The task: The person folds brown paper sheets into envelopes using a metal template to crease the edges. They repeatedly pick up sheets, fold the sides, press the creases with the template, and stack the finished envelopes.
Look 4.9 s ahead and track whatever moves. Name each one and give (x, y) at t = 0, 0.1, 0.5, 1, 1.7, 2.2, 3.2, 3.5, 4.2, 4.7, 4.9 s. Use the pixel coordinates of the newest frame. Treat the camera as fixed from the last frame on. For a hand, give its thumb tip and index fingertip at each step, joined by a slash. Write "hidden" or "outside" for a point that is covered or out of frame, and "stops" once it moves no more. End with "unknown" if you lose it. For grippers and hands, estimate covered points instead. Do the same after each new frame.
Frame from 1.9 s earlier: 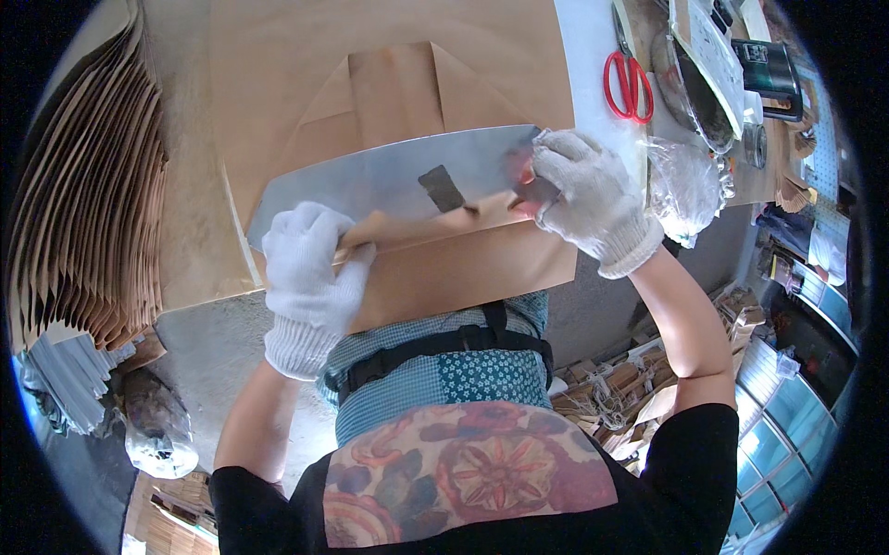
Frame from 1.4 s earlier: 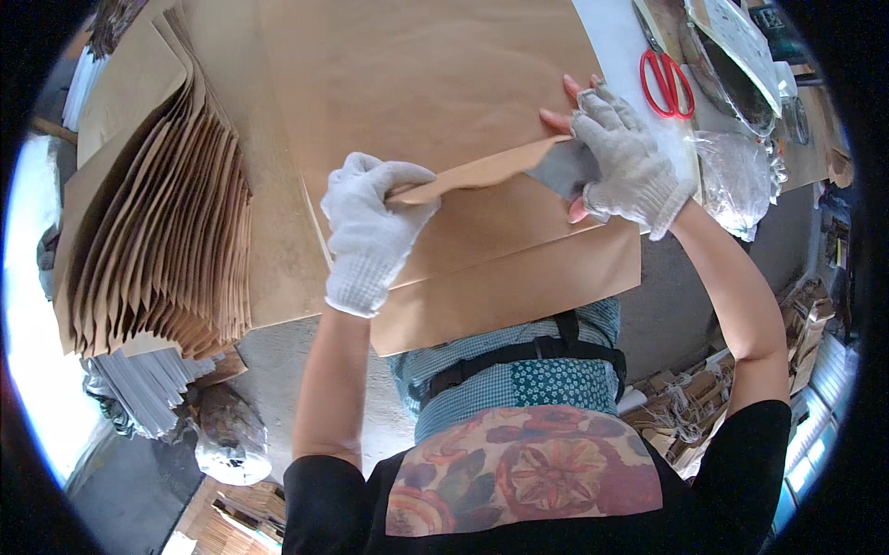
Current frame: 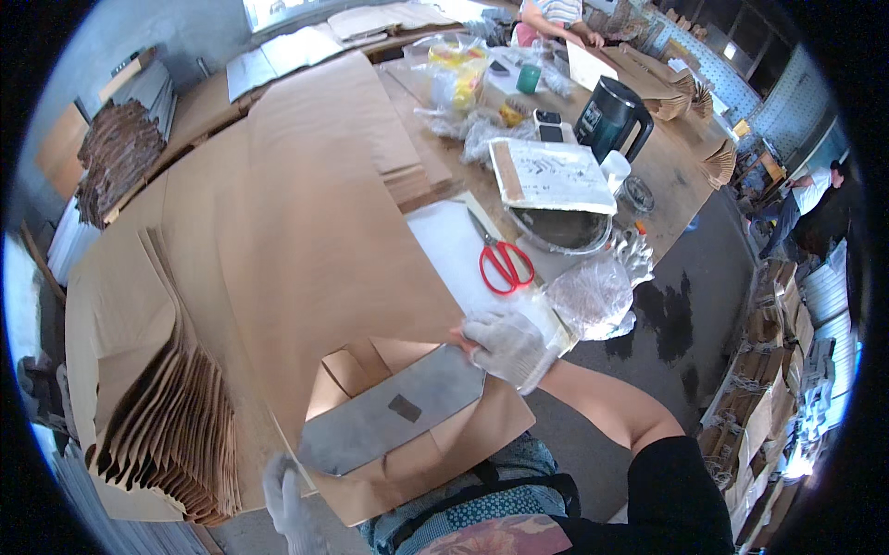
flat metal template: (392, 412) (385, 412) (349, 344) (348, 284) stops
brown paper envelope: (347, 271) (331, 271) (280, 289) (98, 304) (118, 330) stops
brown paper envelope: hidden hidden (444, 409) (444, 409) (352, 333) (359, 341) (351, 317) (343, 316) (329, 300) (333, 335) (332, 337)
left hand: (285, 475)/(282, 456) (276, 482)/(299, 469) (194, 414)/(204, 422) (70, 425)/(86, 434) (311, 485)/(323, 468) (303, 476)/(318, 462) (341, 403)/(317, 381) (346, 389)/(318, 375) (336, 388)/(332, 350) (374, 453)/(363, 419) (374, 459)/(362, 434)
right hand: (473, 360)/(460, 334) (471, 390)/(457, 354) (452, 307)/(448, 300) (469, 309)/(459, 276) (549, 399)/(540, 392) (538, 412)/(509, 404) (466, 292)/(478, 292) (362, 378)/(346, 350) (426, 328)/(422, 316) (418, 393)/(418, 382) (417, 395)/(406, 378)

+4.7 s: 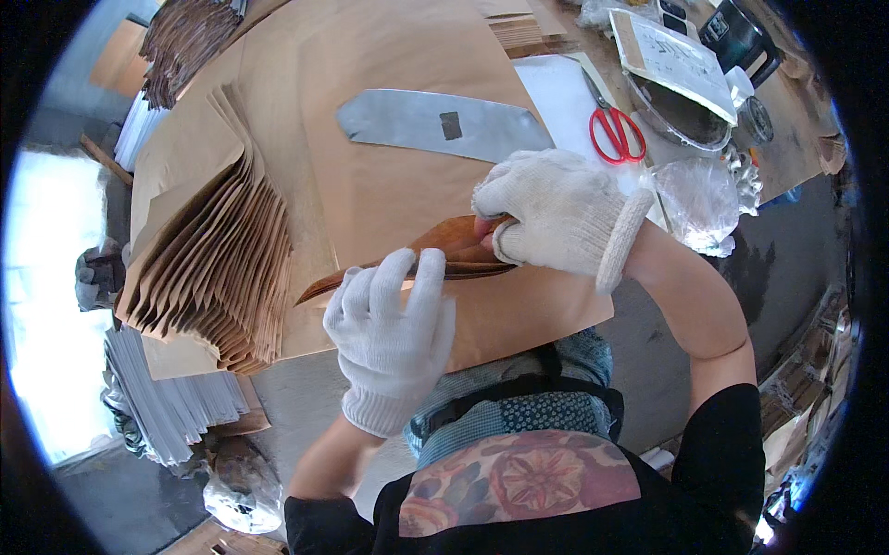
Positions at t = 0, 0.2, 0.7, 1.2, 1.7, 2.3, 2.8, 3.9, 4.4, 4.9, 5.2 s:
flat metal template: (438, 125) (438, 125) (438, 125) (438, 125) (438, 125) (438, 125) (438, 125) (521, 224) (476, 271) (474, 268) (466, 270)
brown paper envelope: (417, 166) (415, 167) (442, 163) (449, 177) (455, 192) (436, 203) (444, 194) (422, 164) (433, 194) (445, 204) (440, 206)
left hand: (435, 302)/(432, 256) (433, 308)/(427, 273) (528, 266)/(527, 242) (502, 252)/(505, 241) (485, 188)/(461, 191) (373, 263)/(370, 233) (415, 276)/(381, 232) (407, 320)/(382, 282) (390, 328)/(379, 314) (431, 333)/(432, 316) (430, 326)/(430, 308)
right hand: (503, 238)/(505, 226) (500, 242)/(492, 220) (584, 214)/(582, 206) (564, 263)/(560, 224) (524, 341)/(500, 314) (481, 233)/(471, 174) (497, 362)/(478, 360) (633, 177)/(629, 163) (581, 220)/(582, 203) (562, 221)/(552, 201) (569, 270)/(560, 240)

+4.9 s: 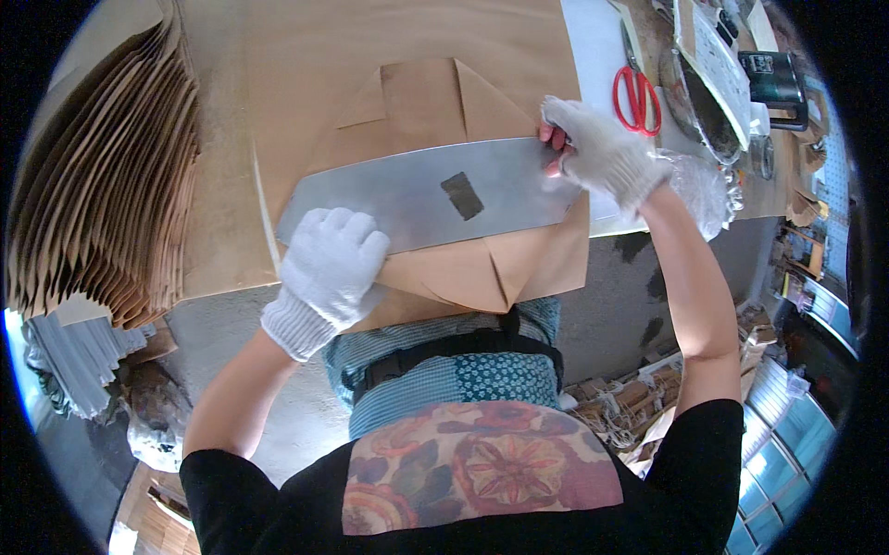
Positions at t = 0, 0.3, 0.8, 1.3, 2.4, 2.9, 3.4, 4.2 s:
flat metal template: (431, 196) (425, 200) (457, 156) (298, 222) (422, 194) outside (452, 23) (452, 23)
brown paper envelope: (417, 111) (413, 114) (410, 87) (406, 93) (400, 15) (225, 62) (107, 80) (101, 26)
brown paper envelope: hidden hidden hidden hidden hidden (473, 200) (473, 200) (417, 53)
left hand: (371, 273)/(377, 255) (372, 266)/(377, 246) (382, 184)/(356, 131) (398, 229)/(415, 208) (256, 259)/(285, 242) unknown
right hand: (552, 169)/(548, 142) (551, 228)/(555, 194) (532, 199)/(522, 95) (533, 199)/(519, 155) (550, 202)/(551, 161) (638, 56)/(629, 43) (587, 215)/(596, 160) (606, 108)/(604, 127)

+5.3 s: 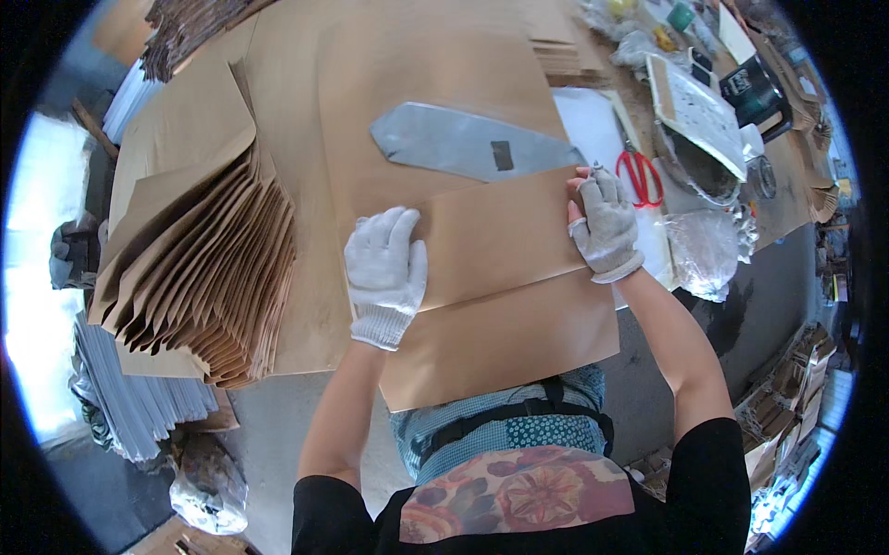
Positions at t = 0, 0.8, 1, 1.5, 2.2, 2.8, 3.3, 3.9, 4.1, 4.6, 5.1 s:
flat metal template: (476, 146) (476, 146) (476, 146) (476, 146) (476, 146) (476, 146) (476, 146) (490, 144) (526, 148) (496, 291) (486, 292)
brown paper envelope: (451, 173) (464, 202) (469, 197) (473, 204) (481, 218) (462, 218) (464, 209) (456, 176) (449, 184) (455, 211) (464, 227)
left hand: (417, 239)/(414, 206) (503, 387)/(496, 373) (508, 360)/(502, 341) (534, 293)/(533, 272) (519, 232)/(485, 232) (406, 280)/(381, 244) (460, 275)/(432, 223) (453, 303)/(425, 254) (429, 329)/(403, 284) (395, 345)/(391, 326) (434, 363)/(443, 339)
right hand: (572, 207)/(573, 187) (533, 289)/(530, 261) (597, 251)/(588, 232) (580, 295)/(581, 261) (536, 336)/(519, 305) (492, 253)/(481, 204) (511, 391)/(484, 380) (589, 165)/(601, 156) (641, 179)/(637, 166) (597, 258)/(601, 238) (582, 250)/(577, 225)

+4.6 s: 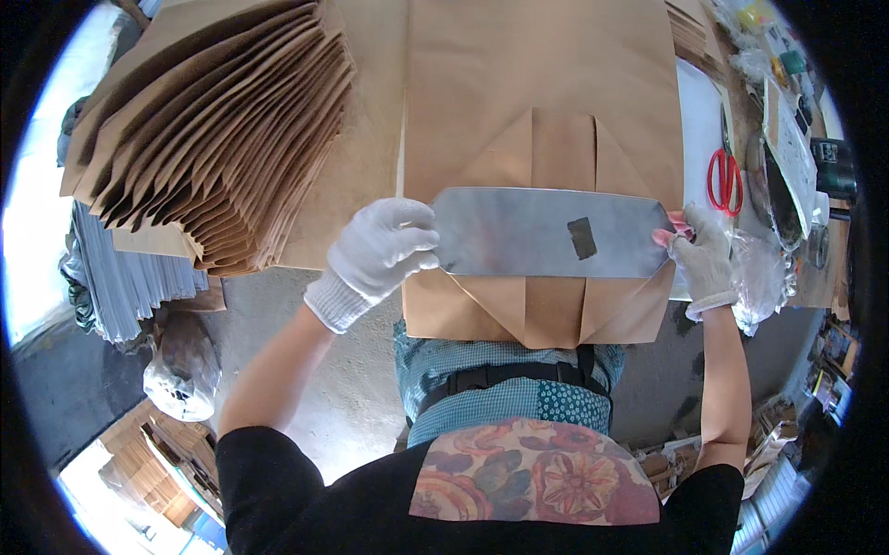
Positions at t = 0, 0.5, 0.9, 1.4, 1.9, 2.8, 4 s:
flat metal template: (553, 233) (542, 230) (537, 232) (574, 199) (411, 226) (459, 233) (590, 59)
brown paper envelope: (542, 132) (545, 153) (556, 157) (549, 130) (551, 136) (562, 79) (228, 35)
left hand: (429, 262)/(433, 239) (468, 293)/(488, 269) (483, 279)/(490, 261) (510, 208)/(494, 154) (512, 254)/(537, 233) (440, 217)/(437, 185) (122, 162)/(134, 171)
right hand: (661, 237)/(669, 219) (650, 223)/(654, 196) (638, 277)/(650, 241) (624, 248)/(634, 163) (628, 251)/(629, 210) (641, 225)/(637, 193) (681, 254)/(696, 208)

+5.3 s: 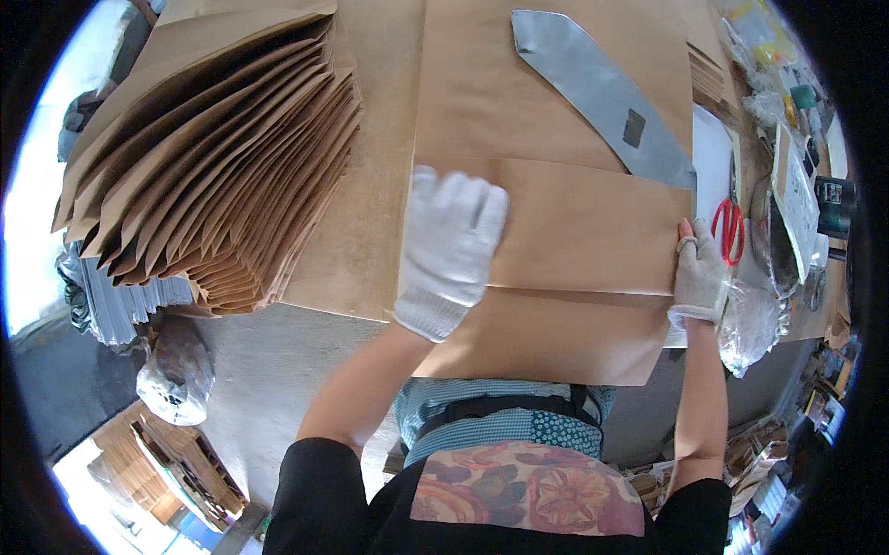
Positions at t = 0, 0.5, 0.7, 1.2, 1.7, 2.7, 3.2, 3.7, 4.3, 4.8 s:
flat metal template: (608, 100) (608, 100) (608, 100) (608, 100) (608, 100) (608, 100) (608, 100) (608, 100) (608, 100) (635, 154)
brown paper envelope: (553, 146) (558, 141) (560, 128) (588, 154) (586, 181) (569, 201) (557, 192) (555, 185) (558, 157) (555, 155)
left hand: (476, 215)/(479, 193) (499, 210)/(493, 188) (504, 203)/(509, 170) (537, 326)/(573, 305) (568, 350)/(565, 333) (606, 211)/(571, 193) (500, 240)/(504, 188) (488, 265)/(473, 200) (562, 234)/(552, 165) (470, 304)/(460, 250)
right hand: (685, 228)/(687, 231) (579, 216)/(587, 188) (666, 231)/(678, 211) (645, 313)/(654, 301) (693, 299)/(694, 280) (578, 354)/(576, 328) (595, 297)/(631, 238) (541, 323)/(525, 290) (592, 264)/(594, 247) (730, 249)/(731, 226)

